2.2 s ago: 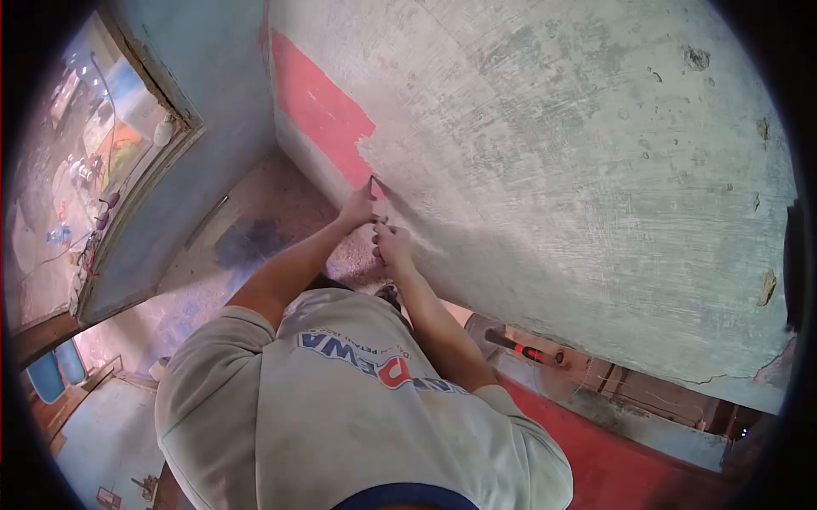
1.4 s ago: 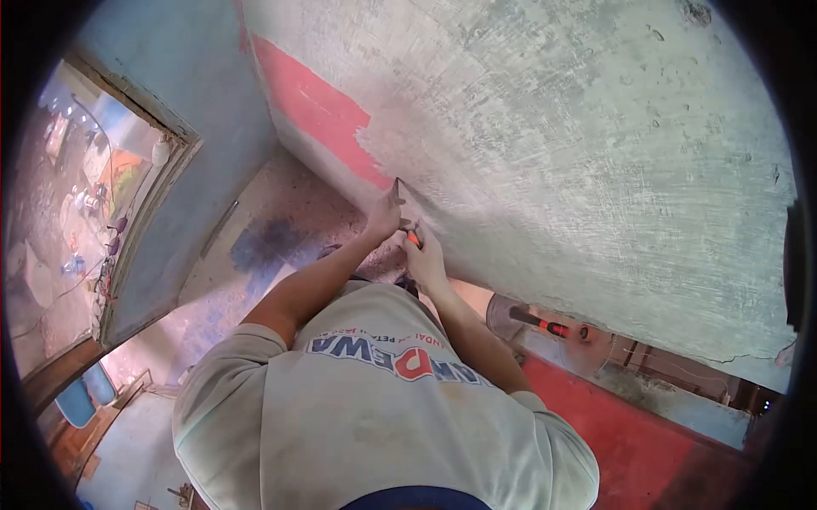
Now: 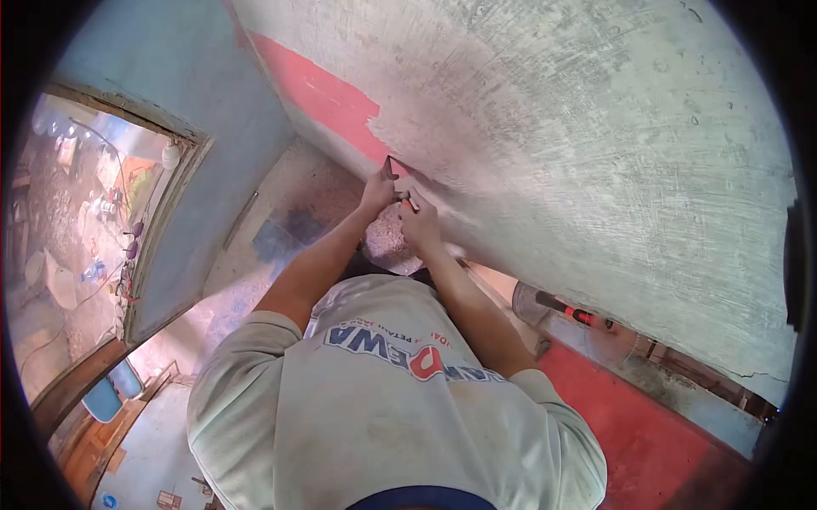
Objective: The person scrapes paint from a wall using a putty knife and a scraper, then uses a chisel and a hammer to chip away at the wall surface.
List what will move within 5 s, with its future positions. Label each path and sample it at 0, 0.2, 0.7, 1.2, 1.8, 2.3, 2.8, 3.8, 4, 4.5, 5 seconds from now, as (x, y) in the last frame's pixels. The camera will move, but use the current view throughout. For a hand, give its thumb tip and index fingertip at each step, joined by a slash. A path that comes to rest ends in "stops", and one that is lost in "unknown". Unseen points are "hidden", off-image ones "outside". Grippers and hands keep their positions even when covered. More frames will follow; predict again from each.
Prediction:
paint scraper with orange and black handle: (401, 194) (422, 210) (412, 197) (415, 200) (425, 209) (414, 204) (422, 210) stops
left hand: (396, 178)/(393, 161) (411, 194)/(405, 166) (402, 184)/(399, 165) (405, 187)/(399, 166) (426, 188)/(415, 172) (405, 193)/(406, 174) (412, 199)/(415, 179) (409, 198)/(410, 178) (419, 203)/(418, 178) (415, 201)/(411, 171) (412, 200)/(414, 183)
right hand: (405, 204)/(412, 185) (423, 225)/(429, 204) (416, 212)/(420, 192) (414, 212)/(421, 194) (430, 219)/(432, 204) (416, 211)/(417, 200) (422, 221)/(422, 209) (418, 212)/(422, 200) (428, 226)/(429, 213) (421, 213)/(421, 202) (419, 219)/(421, 210)

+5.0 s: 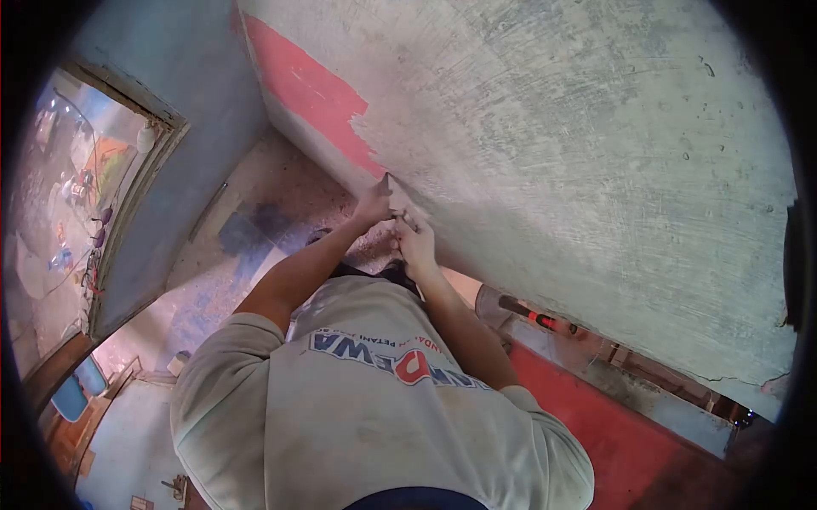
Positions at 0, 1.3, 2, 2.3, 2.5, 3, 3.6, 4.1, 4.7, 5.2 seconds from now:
paint scraper with orange and black handle: (397, 210) (391, 204) (385, 200) (387, 201) (394, 208) (385, 198) (396, 204) (397, 209) (382, 199) (386, 204)
left hand: (387, 201)/(390, 184) (388, 199)/(393, 203) (382, 198)/(385, 201) (382, 196)/(387, 199) (387, 199)/(390, 203) (382, 192)/(385, 198) (390, 200)/(396, 201) (392, 203)/(399, 206) (380, 193)/(387, 194) (384, 193)/(390, 196)
right hand: (396, 220)/(398, 212) (385, 205)/(388, 210) (385, 201)/(386, 205) (383, 202)/(383, 206) (389, 208)/(389, 214) (384, 202)/(383, 207) (392, 206)/(393, 209) (392, 214)/(394, 218) (381, 202)/(380, 206) (383, 207)/(384, 212)

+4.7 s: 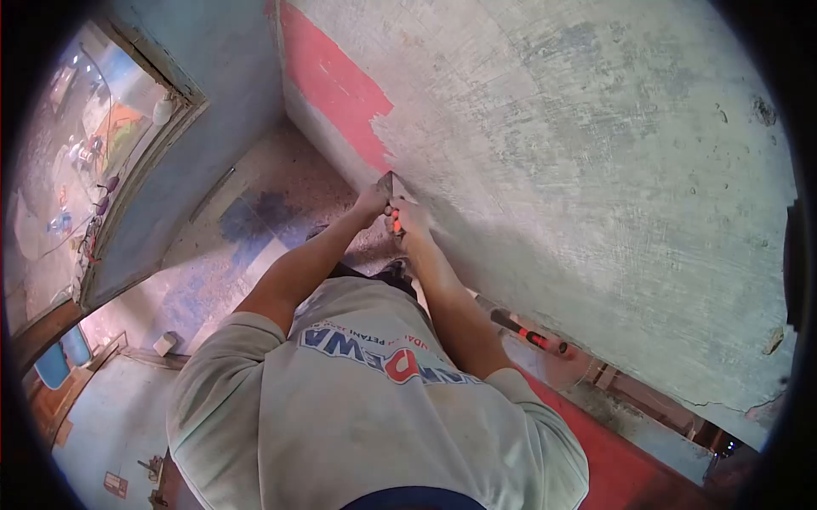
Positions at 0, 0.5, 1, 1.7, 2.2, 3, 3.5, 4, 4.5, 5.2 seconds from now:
paint scraper with orange and black handle: (393, 201) (398, 206) (389, 196) (388, 194) (392, 198) (388, 196) (402, 213) (431, 315) (415, 370) (407, 306)
left hand: (391, 195)/(398, 197) (396, 195)/(401, 199) (387, 192)/(393, 191) (389, 189)/(396, 185) (387, 185)/(393, 180) (387, 191)/(395, 185) (400, 198)/(402, 204) (314, 228)/(311, 224) (251, 329)/(254, 330) (290, 310)/(293, 300)
right hand: (392, 204)/(392, 208) (395, 208)/(396, 214) (386, 195)/(386, 199) (388, 193)/(387, 198) (390, 200)/(389, 203) (390, 195)/(387, 198) (405, 212)/(402, 214) (425, 321)/(424, 330) (411, 369)/(406, 382) (401, 313)/(403, 312)

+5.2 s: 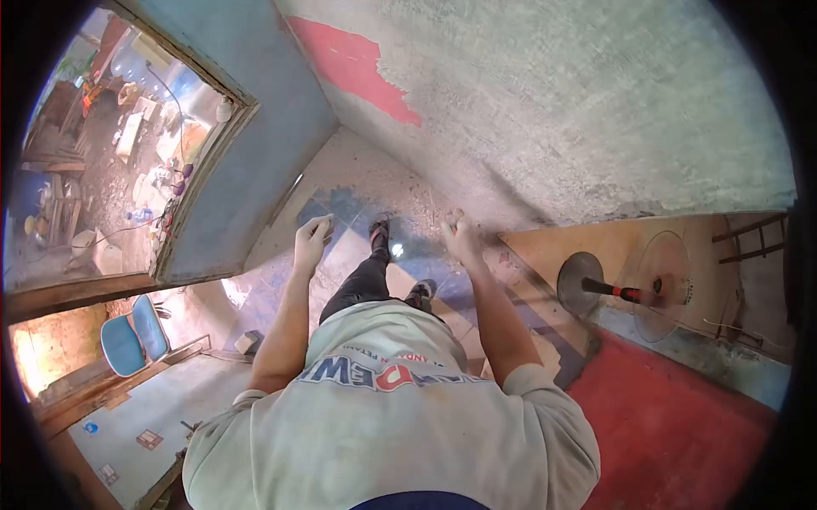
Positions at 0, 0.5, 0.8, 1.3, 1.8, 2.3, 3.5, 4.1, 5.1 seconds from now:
paint scraper with orange and black handle: (449, 219) (429, 147) (431, 152) (424, 153) (425, 150) (424, 151) (418, 140) (423, 132) (420, 125)
left hand: (326, 221)/(332, 218) (298, 170)/(306, 169) (296, 159)/(304, 159) (310, 169)/(318, 169) (323, 164)/(331, 163) (315, 178)/(322, 178) (371, 150)/(376, 150) (419, 122)/(410, 116) (413, 122)/(400, 108)
right hand: (441, 223)/(450, 231) (432, 147)/(439, 164) (431, 154)/(438, 170) (424, 156)/(430, 169) (423, 150)/(429, 160) (421, 152)/(427, 166) (416, 144)/(420, 161) (417, 128)/(418, 134) (411, 124)/(413, 131)

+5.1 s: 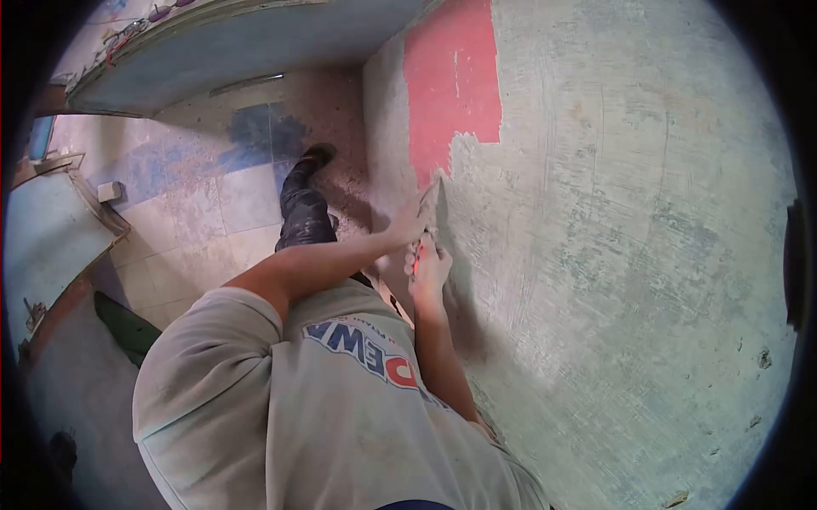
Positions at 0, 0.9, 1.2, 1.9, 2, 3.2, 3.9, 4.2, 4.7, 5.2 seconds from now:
paint scraper with orange and black handle: (428, 227) (426, 214) (421, 217) (413, 218) (409, 214) (411, 218) (410, 216) (408, 217) (408, 189) (405, 207)
left hand: (425, 202)/(430, 176) (422, 199)/(428, 173) (419, 200)/(427, 175) (414, 199)/(425, 173) (411, 196)/(422, 171) (412, 198)/(430, 166) (411, 199)/(428, 172) (409, 190)/(428, 165) (404, 178)/(423, 149) (403, 188)/(423, 161)
right hand: (425, 232)/(420, 241) (420, 227)/(432, 215) (410, 231)/(425, 220) (406, 221)/(406, 223) (402, 215)/(403, 216) (410, 221)/(404, 220) (397, 228)/(420, 222) (397, 227)/(417, 219) (397, 206)/(415, 200) (395, 220)/(411, 214)

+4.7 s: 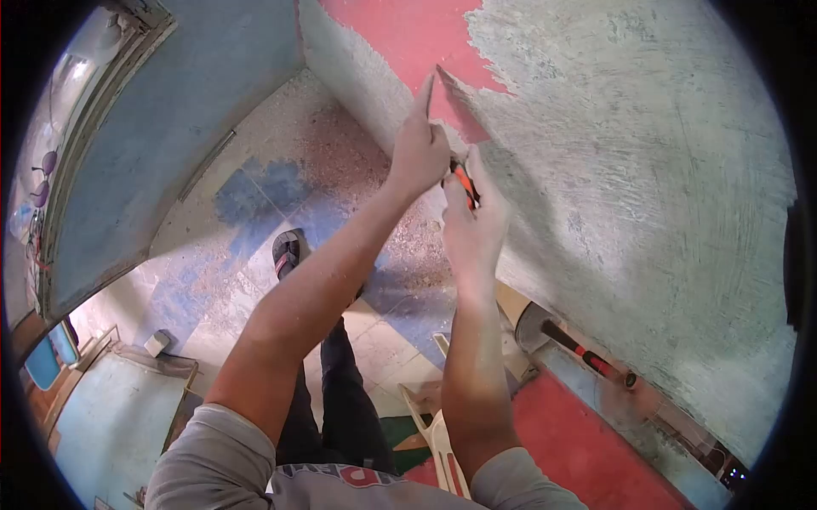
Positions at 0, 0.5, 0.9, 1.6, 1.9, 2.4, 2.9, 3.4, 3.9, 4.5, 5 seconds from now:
paint scraper with orange and black handle: (454, 150) (467, 181) (466, 182) (453, 165) (448, 154) (450, 160) (462, 187) (446, 158) (448, 161) (474, 202) (472, 186)
left hand: (436, 137)/(434, 78) (446, 154)/(447, 95) (445, 148)/(450, 89) (439, 147)/(436, 93) (431, 134)/(425, 86) (430, 139)/(434, 88) (447, 154)/(447, 99) (432, 140)/(428, 90) (432, 139)/(427, 90) (458, 176)/(456, 118) (454, 163)/(449, 108)
right hand: (455, 188)/(475, 161) (467, 213)/(483, 187) (465, 211)/(478, 189) (456, 200)/(474, 176) (447, 179)/(465, 153) (450, 190)/(469, 162) (458, 212)/(474, 189) (444, 183)/(462, 155) (448, 190)/(465, 165) (471, 228)/(490, 204) (477, 218)/(494, 192)

